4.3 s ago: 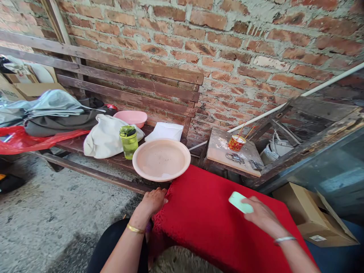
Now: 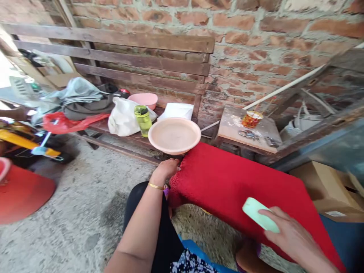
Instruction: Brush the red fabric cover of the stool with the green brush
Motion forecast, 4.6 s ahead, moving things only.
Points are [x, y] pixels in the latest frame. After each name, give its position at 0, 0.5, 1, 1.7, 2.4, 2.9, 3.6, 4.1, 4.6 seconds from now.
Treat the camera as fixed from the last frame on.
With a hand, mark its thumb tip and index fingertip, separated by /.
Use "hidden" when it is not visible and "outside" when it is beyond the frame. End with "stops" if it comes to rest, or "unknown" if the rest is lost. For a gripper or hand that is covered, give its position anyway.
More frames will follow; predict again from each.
light green brush: [260, 215] [208, 204] [212, 211] [266, 249] [201, 211] [237, 219] [210, 152] [233, 155] [293, 181]
left hand: [179, 168]/[178, 165] [178, 168]/[178, 164] [183, 172]/[183, 162] [182, 175]/[184, 168] [180, 175]/[181, 169] [225, 220]/[231, 194] [195, 170]/[195, 160] [192, 171]/[194, 163] [189, 171]/[192, 162]
right hand: [271, 230]/[258, 214] [220, 218]/[207, 204] [224, 224]/[210, 208] [282, 265]/[260, 244] [215, 219]/[205, 216] [248, 233]/[236, 215] [211, 157]/[209, 152] [235, 161]/[232, 156] [292, 181]/[293, 181]

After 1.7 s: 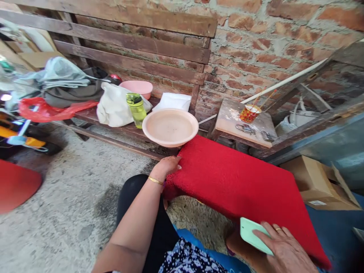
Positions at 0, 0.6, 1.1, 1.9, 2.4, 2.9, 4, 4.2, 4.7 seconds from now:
light green brush: [257, 236] [197, 203] [231, 209] [207, 145] [230, 149] [285, 174] [299, 187] [228, 155] [226, 159]
left hand: [179, 168]/[181, 161] [177, 168]/[177, 163] [222, 211]/[227, 187] [191, 163]/[191, 153] [188, 164]/[190, 156] [186, 164]/[189, 156] [182, 165]/[183, 155] [183, 165]/[179, 160] [182, 164]/[179, 161]
right hand: [270, 249]/[251, 232] [210, 209]/[201, 207] [241, 222]/[230, 206] [208, 150]/[206, 146] [231, 154]/[229, 150] [284, 174]/[285, 174] [300, 191]/[294, 186] [233, 164]/[227, 157] [233, 167]/[225, 159]

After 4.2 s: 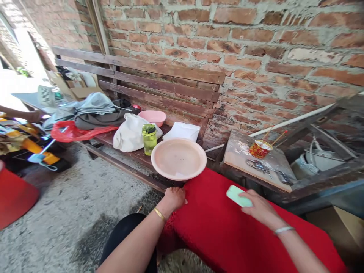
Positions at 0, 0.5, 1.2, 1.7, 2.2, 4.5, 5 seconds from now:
light green brush: [239, 196] [237, 200] [208, 182] [282, 221] [258, 209] [268, 222] [226, 208]
left hand: [187, 202]/[184, 194] [186, 201]/[184, 195] [185, 201]/[182, 195] [183, 200]/[182, 196] [183, 200]/[182, 194] [183, 205]/[179, 200] unknown
right hand: [247, 209]/[239, 199] [247, 214]/[236, 200] [213, 194]/[208, 182] [296, 239]/[280, 221] [271, 224]/[257, 209] [269, 233]/[254, 216] [238, 225]/[226, 209]

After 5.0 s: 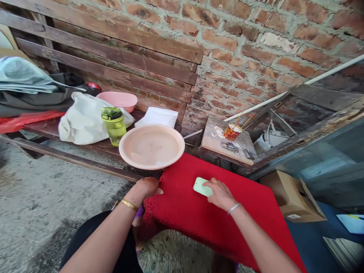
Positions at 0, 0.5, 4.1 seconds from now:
light green brush: [203, 187] [279, 217] [278, 267]
right hand: [212, 199]/[203, 187] [287, 227]/[273, 215] outside/[266, 260]

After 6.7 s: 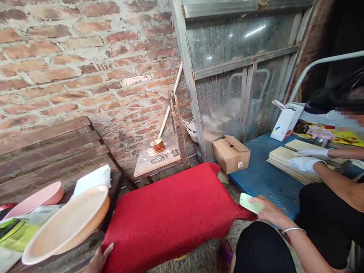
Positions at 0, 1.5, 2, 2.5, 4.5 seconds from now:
light green brush: [251, 203] [238, 190] [211, 185] [203, 194] hidden
right hand: [262, 217]/[249, 205] [236, 190]/[234, 189] [217, 192]/[212, 187] [211, 200]/[204, 195] unknown

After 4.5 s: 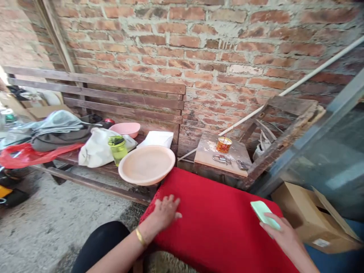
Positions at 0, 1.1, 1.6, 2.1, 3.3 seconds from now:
light green brush: hidden [277, 239] outside [248, 240] [275, 205]

